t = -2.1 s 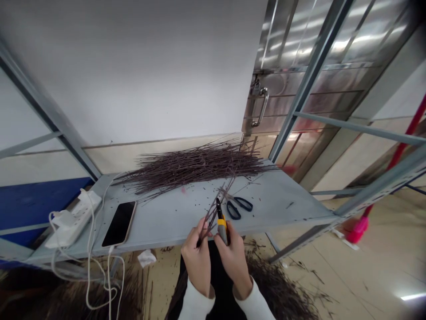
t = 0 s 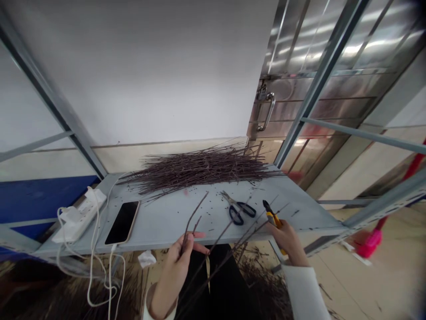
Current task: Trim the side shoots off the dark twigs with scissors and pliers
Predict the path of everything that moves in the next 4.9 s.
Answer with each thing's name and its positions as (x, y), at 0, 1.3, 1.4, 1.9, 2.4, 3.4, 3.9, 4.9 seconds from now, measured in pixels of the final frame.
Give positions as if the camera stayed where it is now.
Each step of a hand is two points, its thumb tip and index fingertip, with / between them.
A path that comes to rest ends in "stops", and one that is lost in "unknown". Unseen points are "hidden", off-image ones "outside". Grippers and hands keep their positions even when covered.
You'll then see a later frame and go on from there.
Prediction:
yellow-handled cutting pliers: (274, 221) (267, 203) stops
dark-handled scissors: (236, 207) (236, 207) (236, 207) (236, 207) (231, 203) (250, 208) (255, 207) (257, 211)
small bunch of branching dark twigs: (191, 233) (198, 223) (197, 222) (190, 220) (188, 220) (193, 227) (195, 228) (196, 233)
left hand: (193, 233)/(200, 236) (199, 232)/(198, 226) (201, 233)/(197, 225) (192, 229)/(192, 231) (191, 230)/(193, 236) (196, 236)/(197, 245) (202, 238)/(200, 251) (205, 242)/(204, 246)
right hand: (266, 221)/(272, 224) (205, 224)/(204, 226) (204, 226)/(202, 227) (244, 214)/(242, 210) (234, 211)/(232, 204) (239, 220)/(238, 209) (241, 222)/(242, 214) (245, 217)/(259, 214)

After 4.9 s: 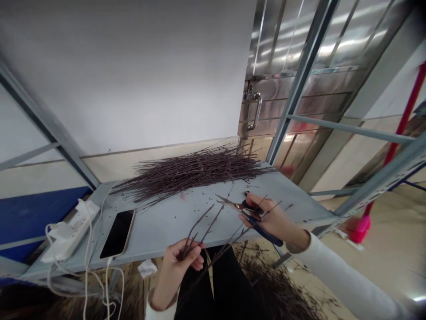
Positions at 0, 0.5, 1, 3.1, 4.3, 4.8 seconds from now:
dark-handled scissors: (246, 212) (256, 217) (261, 217) (257, 224) (250, 207) (229, 217)
small bunch of branching dark twigs: (194, 237) (213, 232) (215, 224) (214, 234) (197, 231) (203, 233)
left hand: (203, 246)/(202, 250) (218, 235)/(221, 230) (220, 221)/(223, 220) (212, 236)/(219, 222) (200, 232)/(199, 222) (205, 236)/(206, 223)
right hand: (241, 216)/(254, 212) (247, 221)/(262, 219) (247, 222)/(262, 218) (245, 228)/(254, 215) (246, 211)/(250, 205) (250, 212)/(255, 200)

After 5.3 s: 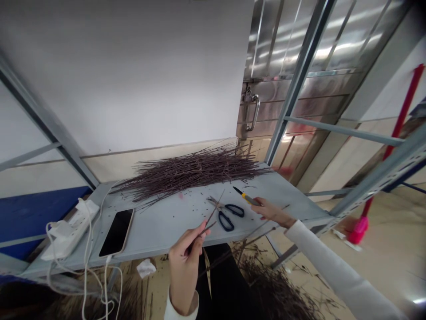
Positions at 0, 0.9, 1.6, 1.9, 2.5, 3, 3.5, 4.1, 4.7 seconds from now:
yellow-handled cutting pliers: (249, 199) (236, 216) (230, 212) (222, 213) (307, 196) (253, 204) stops
small bunch of branching dark twigs: (202, 231) (197, 231) (203, 238) (200, 234) (184, 232) (187, 237) (185, 231) (186, 226) (178, 212)
left hand: (203, 233)/(205, 222) (197, 232)/(200, 221) (208, 237)/(210, 226) (202, 232)/(203, 220) (187, 231)/(189, 219) (193, 234)/(195, 222) (189, 226)/(190, 215) (185, 211)/(170, 190) (179, 228)/(179, 229)
right hand: (250, 206)/(249, 204) (245, 232)/(230, 209) (234, 218)/(228, 205) (222, 223)/(219, 208) (294, 192)/(292, 184) (251, 211)/(254, 199) (243, 213)/(233, 209) (192, 227)/(190, 233) (188, 200)/(190, 205)

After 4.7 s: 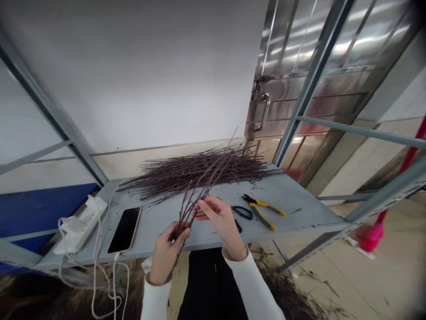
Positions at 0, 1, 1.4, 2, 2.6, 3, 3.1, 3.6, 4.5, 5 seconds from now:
dark-handled scissors: (236, 212) (236, 212) (234, 209) (238, 213) (258, 206) (263, 210) (264, 209) (268, 207) (264, 209) (282, 213)
small bunch of branching dark twigs: (188, 213) (188, 212) (189, 215) (181, 225) (187, 230) (185, 230) (181, 229) (202, 225) (209, 224) (211, 222)
left hand: (188, 229)/(188, 230) (190, 228)/(189, 233) (191, 234)/(189, 239) (182, 246)/(182, 242) (185, 251)/(185, 250) (186, 252)/(187, 252) (183, 250)/(185, 249) (203, 233)/(205, 237) (220, 232)/(218, 233) (217, 226)/(215, 230)
right hand: (199, 202)/(200, 206) (248, 203)/(235, 207) (234, 217)/(234, 209) (235, 219)/(240, 215) (242, 212)/(237, 217) (233, 209)/(239, 208) (235, 208)/(242, 208) (238, 209)/(242, 211) (235, 208)/(242, 212) (259, 209)/(253, 216)

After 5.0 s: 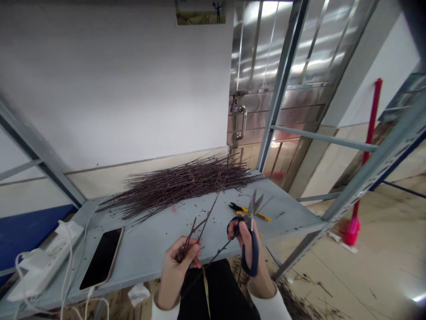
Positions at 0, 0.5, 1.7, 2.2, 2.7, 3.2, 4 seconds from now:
dark-handled scissors: (249, 228) (250, 223) (243, 221) (235, 215) (240, 233) (242, 236) (245, 227)
small bunch of branching dark twigs: (193, 239) (189, 243) (189, 249) (210, 254) (197, 253) (209, 261) (205, 259)
left hand: (199, 244)/(199, 247) (197, 246)/(196, 248) (193, 259)/(192, 258) (212, 258)/(209, 273) (199, 260)/(199, 242) (207, 270)/(210, 244) (199, 266)/(206, 242)
right hand: (239, 220)/(235, 228) (245, 215)/(242, 222) (236, 228)/(247, 221) (230, 212)/(241, 215) (226, 240)/(244, 235) (231, 249)/(240, 234) (245, 232)/(249, 227)

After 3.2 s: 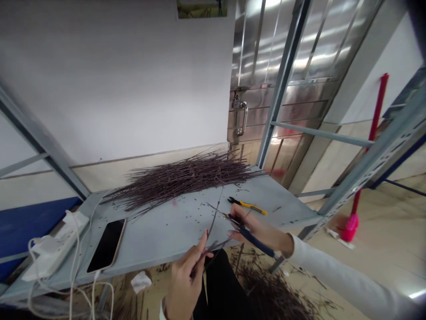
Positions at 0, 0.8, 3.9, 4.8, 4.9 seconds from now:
dark-handled scissors: (238, 224) (238, 216) (201, 218) stops
small bunch of branching dark twigs: (206, 246) (203, 245) (171, 254) (176, 247) (177, 246)
left hand: (204, 254)/(208, 231) (197, 251)/(204, 230) (173, 254)/(184, 258) (176, 248)/(182, 237) (178, 247)/(185, 235)
right hand: (227, 236)/(236, 224) (241, 222)/(245, 217) unknown

